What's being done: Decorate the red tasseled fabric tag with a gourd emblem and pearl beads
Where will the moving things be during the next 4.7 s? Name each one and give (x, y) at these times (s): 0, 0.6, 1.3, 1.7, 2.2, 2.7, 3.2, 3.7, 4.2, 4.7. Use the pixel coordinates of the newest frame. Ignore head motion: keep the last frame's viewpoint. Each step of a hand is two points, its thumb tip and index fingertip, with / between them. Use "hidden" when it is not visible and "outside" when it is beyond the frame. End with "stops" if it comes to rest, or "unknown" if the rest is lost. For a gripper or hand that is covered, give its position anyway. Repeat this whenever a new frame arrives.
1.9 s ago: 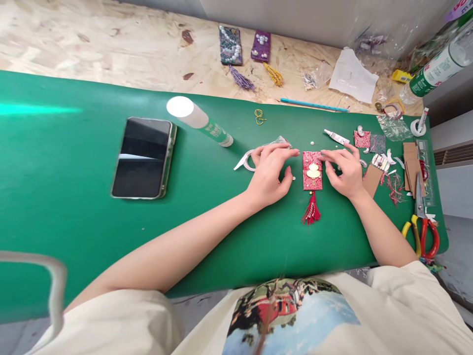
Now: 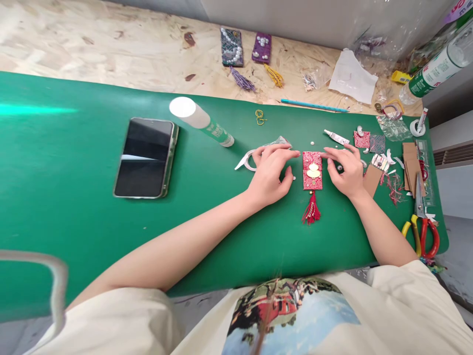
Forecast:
left hand: (287, 167)/(299, 157) (287, 167)/(300, 157) (286, 167)/(298, 152) (290, 169)/(266, 135) (292, 180)/(254, 146) (291, 171)/(300, 153) stops
right hand: (330, 159)/(322, 150) (323, 168)/(312, 164) (326, 182)/(315, 178) (346, 166)/(363, 142) (344, 169)/(376, 140) (329, 162)/(323, 153) (312, 157)/(309, 152) (322, 153)/(319, 148) (315, 159)/(313, 151) (314, 160)/(311, 153)

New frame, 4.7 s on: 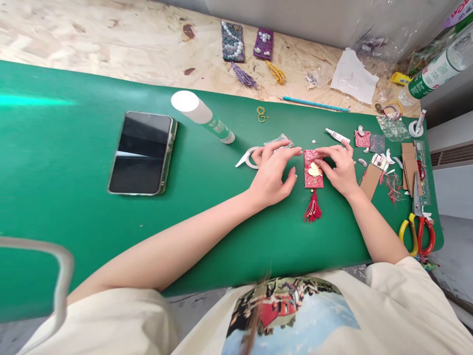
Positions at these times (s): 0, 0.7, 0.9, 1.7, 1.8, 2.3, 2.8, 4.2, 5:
right hand: (315, 158)/(312, 152) (315, 159)/(313, 152) (315, 158)/(313, 152) (317, 157)/(310, 152) (317, 157)/(309, 153) (319, 157)/(312, 152) (325, 154)/(320, 147) (326, 154)/(317, 150) (316, 160)/(313, 161)

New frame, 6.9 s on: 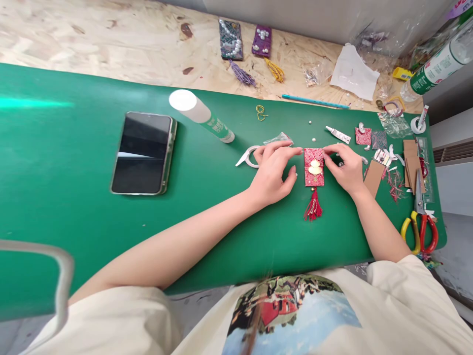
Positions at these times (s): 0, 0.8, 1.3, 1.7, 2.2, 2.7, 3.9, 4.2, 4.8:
left hand: (292, 168)/(302, 153) (290, 166)/(301, 150) (288, 164)/(294, 139) (289, 164)/(296, 143) (288, 164)/(297, 144) stops
right hand: (324, 154)/(320, 155) (324, 154)/(318, 155) (323, 155)/(318, 157) (324, 154)/(319, 156) (324, 154)/(320, 156) (318, 158)/(315, 158) stops

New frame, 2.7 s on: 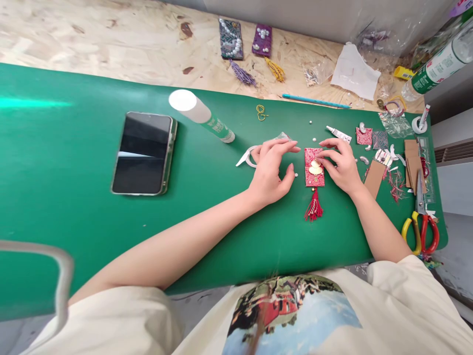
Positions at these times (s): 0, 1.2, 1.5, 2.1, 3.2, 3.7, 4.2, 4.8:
right hand: (318, 158)/(315, 158) (315, 157)/(314, 157) (315, 156)/(314, 157) (318, 155)/(315, 156) (331, 162)/(328, 160) (327, 174)/(325, 173) (345, 157)/(341, 154) (334, 166)/(329, 149)

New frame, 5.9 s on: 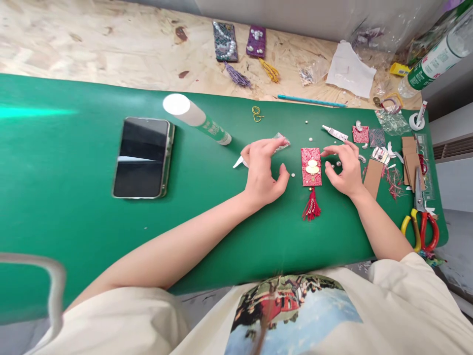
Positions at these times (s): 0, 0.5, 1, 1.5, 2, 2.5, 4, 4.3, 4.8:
small clear bag of pearl beads: (280, 141) (280, 141) (280, 141) (280, 146) (275, 143) (273, 147) (269, 143) stops
left hand: (281, 166)/(286, 141) (282, 160)/(278, 129) (291, 149)/(289, 135) (288, 145)/(285, 131) (286, 142)/(274, 117) (287, 144)/(273, 117) (277, 143)/(273, 120) stops
right hand: (327, 163)/(323, 154) (330, 139)/(324, 139) (310, 122)/(305, 129) (303, 120)/(299, 123) (285, 132)/(278, 127) (278, 133)/(272, 131) (319, 188)/(317, 190) (325, 183)/(320, 182) (317, 191)/(312, 192)

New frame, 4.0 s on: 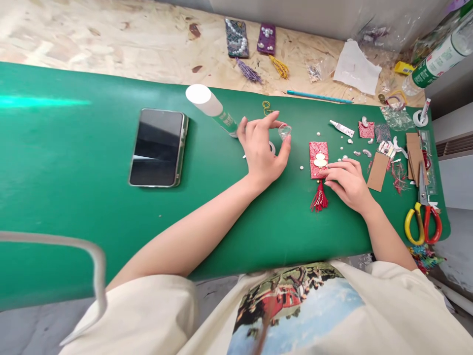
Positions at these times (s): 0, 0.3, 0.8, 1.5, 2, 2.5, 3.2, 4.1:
right hand: (326, 181)/(324, 183) (332, 175)/(326, 175) (324, 183)/(319, 184) (319, 184)/(319, 184) (318, 173)/(311, 171) (318, 172)/(313, 173) (317, 173)/(312, 174) (323, 170)/(324, 172)

